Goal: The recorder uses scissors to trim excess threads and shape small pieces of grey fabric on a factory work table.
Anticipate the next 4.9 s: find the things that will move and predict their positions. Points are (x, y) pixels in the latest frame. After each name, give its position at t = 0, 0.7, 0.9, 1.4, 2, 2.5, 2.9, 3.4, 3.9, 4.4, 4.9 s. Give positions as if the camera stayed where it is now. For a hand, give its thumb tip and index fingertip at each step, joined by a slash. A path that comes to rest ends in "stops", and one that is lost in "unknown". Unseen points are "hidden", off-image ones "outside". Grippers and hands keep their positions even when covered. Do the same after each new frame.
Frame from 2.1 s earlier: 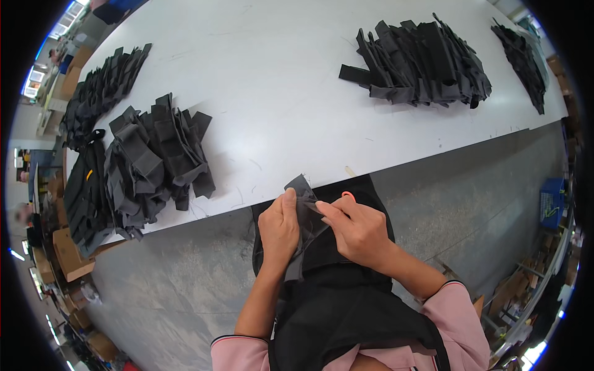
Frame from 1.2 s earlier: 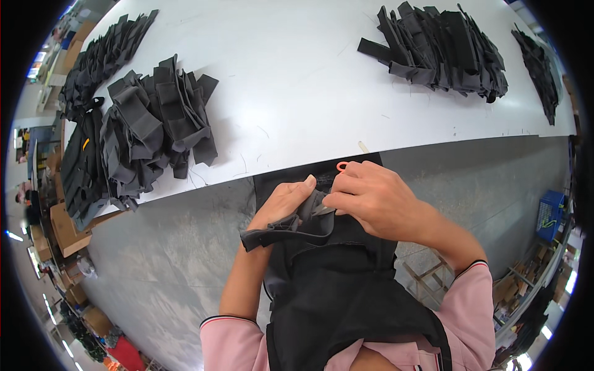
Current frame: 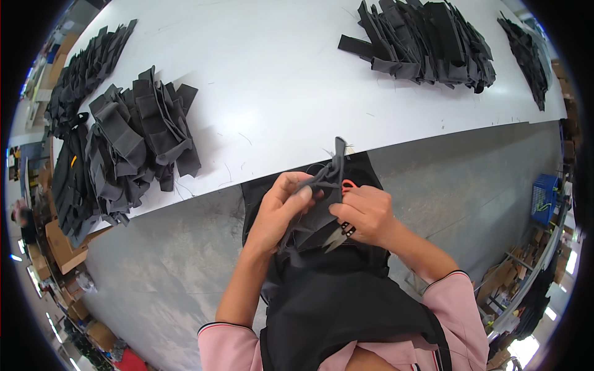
grey fabric strip: (320, 195) (291, 163) (290, 165) (292, 164) (292, 166) (279, 160) (277, 161) (274, 159) (274, 158) (279, 165) (280, 168)
thread snips with orange cord: (343, 233) (332, 204) (328, 201) (328, 202) (341, 200) (325, 214) (320, 218) (323, 221) (318, 221) (322, 201) (315, 199)
left hand: (305, 186)/(311, 186) (307, 201)/(283, 172) (306, 200)/(279, 173) (308, 200)/(281, 172) (307, 200)/(290, 172) (273, 170)/(291, 152) (265, 172)/(286, 152) (266, 174)/(283, 151) (266, 174)/(285, 152) (274, 182)/(293, 159) (275, 184)/(292, 162)
right hand: (336, 214)/(332, 205) (340, 213)/(331, 192) (336, 213)/(330, 191) (337, 213)/(331, 195) (342, 205)/(337, 188) (319, 218)/(322, 201) (326, 225)/(326, 208) (327, 226)/(328, 212) (325, 227)/(322, 214) (325, 208)/(325, 193) (319, 203)/(320, 189)

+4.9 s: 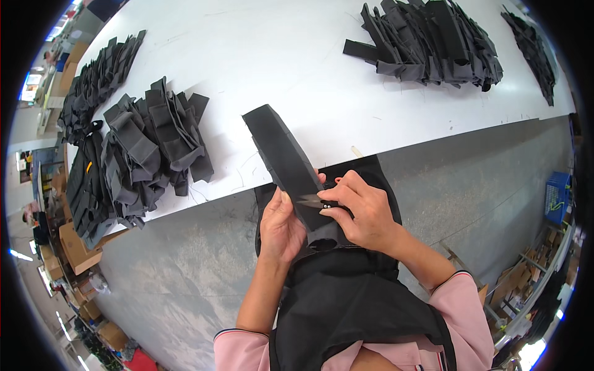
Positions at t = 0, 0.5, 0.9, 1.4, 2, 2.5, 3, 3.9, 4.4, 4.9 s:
grey fabric strip: (289, 173) (294, 174) (299, 175) (301, 174) (297, 176) (290, 189) (300, 192) (302, 199) (307, 205) (308, 208)
thread snips with orange cord: (323, 203) (321, 206) (345, 197) (348, 199) (339, 227) (322, 217) (313, 227) (337, 222) (343, 192) (349, 191)
left hand: (284, 188)/(301, 167) (288, 194)/(305, 176) (287, 193)/(300, 182) (286, 190)/(299, 182) (285, 189)/(296, 181) (297, 194)/(308, 198) (304, 196)/(313, 207) (281, 188)/(314, 182) (291, 190)/(317, 197) (296, 195)/(316, 196)
right hand: (327, 207)/(328, 193) (330, 213)/(328, 203) (345, 203)/(349, 190) (351, 206)/(351, 192) (349, 225)/(346, 214) (325, 222)/(327, 210) (322, 230)/(321, 222) (328, 232)/(329, 214) (345, 197)/(344, 180) (348, 197)/(348, 181)

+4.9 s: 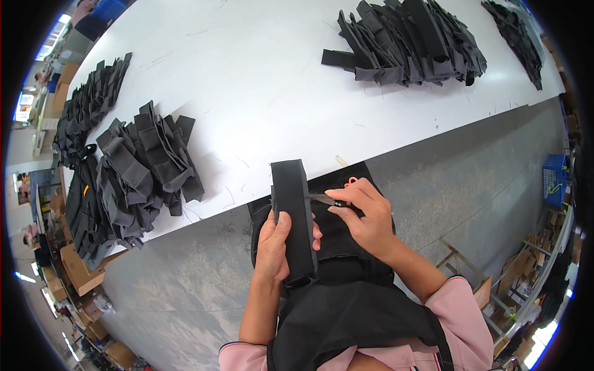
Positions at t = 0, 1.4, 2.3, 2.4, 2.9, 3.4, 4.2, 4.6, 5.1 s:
grey fabric strip: (295, 221) (297, 219) (308, 222) (311, 226) (313, 225) (313, 227) (317, 198) (332, 197) (306, 208)
thread snips with orange cord: (334, 201) (336, 207) (334, 197) (332, 188) (328, 190) (335, 188) (354, 185) (352, 149) (347, 187)
left hand: (282, 209)/(303, 208) (309, 228)/(309, 218) (309, 218)/(317, 207) (299, 214)/(322, 207) (300, 204)/(305, 178) (299, 205)/(307, 179) (328, 210)/(314, 182) (350, 216)/(316, 167) (309, 203)/(313, 202)
right hand: (334, 207)/(332, 192) (337, 212)/(335, 199) (327, 205)/(326, 186) (315, 193)/(314, 183) (330, 195)/(326, 178) (334, 192)/(332, 178) (346, 191)/(345, 177) (329, 159)/(329, 157) (342, 192)/(346, 175)

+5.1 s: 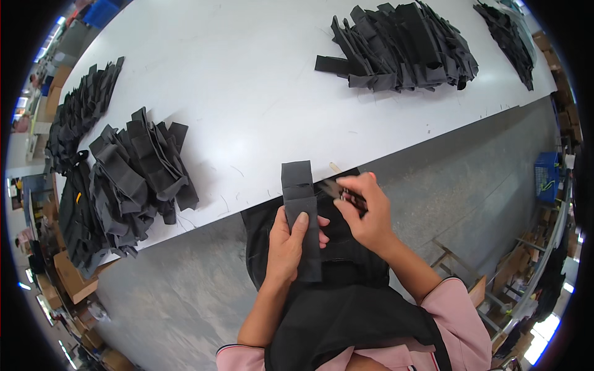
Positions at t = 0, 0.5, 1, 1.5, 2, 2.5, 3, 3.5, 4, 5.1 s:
grey fabric strip: (303, 215) (302, 218) (307, 217) (310, 216) (311, 215) (309, 214) (307, 215) (306, 222) (308, 225) (307, 238)
thread snips with orange cord: (343, 194) (334, 210) (332, 211) (321, 212) (320, 212) (322, 206) (325, 237) (316, 203) (321, 227) (315, 240)
left hand: (305, 211)/(309, 209) (305, 212)/(310, 214) (310, 215)/(315, 216) (313, 216)/(317, 219) (315, 216)/(316, 219) (316, 217)/(316, 219) (306, 218)/(308, 215) (315, 228)/(313, 212) (314, 236)/(313, 209) (317, 253)/(320, 226)
right hand: (338, 199)/(342, 183) (337, 216)/(337, 201) (333, 214)/(334, 201) (328, 217)/(323, 203) (326, 216)/(321, 202) (325, 213)/(322, 203) (321, 228)/(321, 224) (312, 211)/(305, 198) (329, 232)/(323, 220) (327, 242)/(317, 230)

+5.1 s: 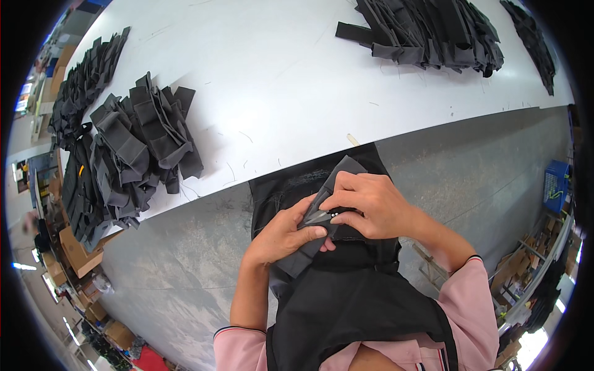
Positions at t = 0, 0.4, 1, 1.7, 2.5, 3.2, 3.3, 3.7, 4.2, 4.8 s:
grey fabric strip: (317, 213) (320, 215) (315, 200) (306, 196) (293, 194) (291, 191) (292, 190) stops
thread snips with orange cord: (327, 216) (330, 218) (337, 214) (346, 210) (330, 220) (328, 217) (327, 216) (328, 214) (332, 214) (329, 210)
left hand: (328, 231)/(332, 201) (330, 233)/(336, 206) (321, 217)/(316, 184) (312, 222)/(308, 180) (309, 222)/(283, 181) (308, 217)/(280, 177) (307, 216)/(282, 176) (307, 212)/(282, 174) (311, 212)/(289, 175) (309, 211)/(289, 175)
right hand: (339, 219)/(330, 205) (345, 220)/(334, 209) (346, 219)/(343, 205) (350, 219)/(347, 207) (341, 232)/(341, 211) (337, 226)/(336, 209) (338, 224)/(336, 208) (335, 225)/(336, 207) (340, 226)/(342, 208) (338, 219)/(336, 202)

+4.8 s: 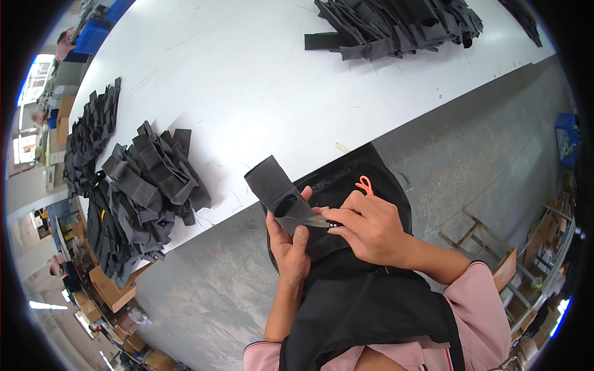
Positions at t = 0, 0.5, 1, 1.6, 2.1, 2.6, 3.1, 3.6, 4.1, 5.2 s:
grey fabric strip: (290, 205) (289, 206) (302, 208) (300, 209) (303, 209) (309, 210) (315, 210) (285, 196) (277, 183) (286, 184)
thread snips with orange cord: (325, 222) (339, 205) (332, 215) (332, 191) (336, 191) (318, 196) (313, 197) (341, 180) (333, 228) (317, 236)
left hand: (304, 226)/(284, 195) (292, 214)/(287, 193) (296, 210)/(307, 192) (308, 220)/(297, 193) (311, 221)/(299, 193) (315, 224)/(297, 190) (320, 224)/(303, 192) (277, 195)/(288, 180) (270, 179)/(280, 170) (273, 178)/(288, 170)
right hand: (336, 228)/(328, 213) (342, 210)/(338, 196) (331, 223)/(329, 209) (337, 198)/(332, 181) (342, 197)/(338, 184) (330, 199)/(319, 187) (333, 204)/(316, 190) (345, 188)/(338, 175) (344, 231)/(336, 222) (332, 240)/(321, 230)

